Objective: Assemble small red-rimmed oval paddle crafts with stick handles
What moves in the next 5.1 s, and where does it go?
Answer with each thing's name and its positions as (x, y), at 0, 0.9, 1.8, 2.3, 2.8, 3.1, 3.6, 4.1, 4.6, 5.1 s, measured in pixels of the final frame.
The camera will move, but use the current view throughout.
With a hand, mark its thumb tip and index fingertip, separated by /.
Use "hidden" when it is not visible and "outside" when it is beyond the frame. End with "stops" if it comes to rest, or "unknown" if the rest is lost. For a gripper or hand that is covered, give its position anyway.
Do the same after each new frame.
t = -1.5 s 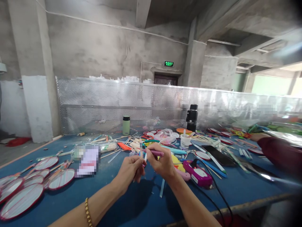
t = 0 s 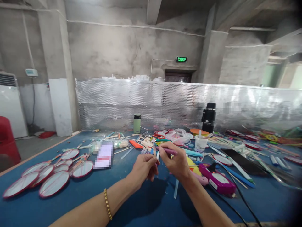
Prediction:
pink pen-shaped tool: (168, 151) (171, 153) (170, 150) (175, 146) (168, 150) (169, 152) (171, 180) (169, 190) stops
thin pale handle stick: (154, 152) (153, 149) (146, 143) (147, 141) (150, 144) (148, 145) (145, 176) stops
left hand: (159, 159)/(160, 166) (158, 154)/(158, 162) (150, 149)/(149, 155) (153, 146)/(152, 151) (155, 152)/(154, 157) (154, 152)/(152, 159) (150, 180)/(149, 188) (150, 184)/(150, 193) stops
right hand: (161, 148)/(159, 151) (162, 150)/(161, 153) (162, 145)/(159, 146) (167, 138)/(163, 140) (161, 147)/(159, 151) (162, 148)/(160, 151) (162, 171)/(158, 169) (159, 184)/(155, 188) stops

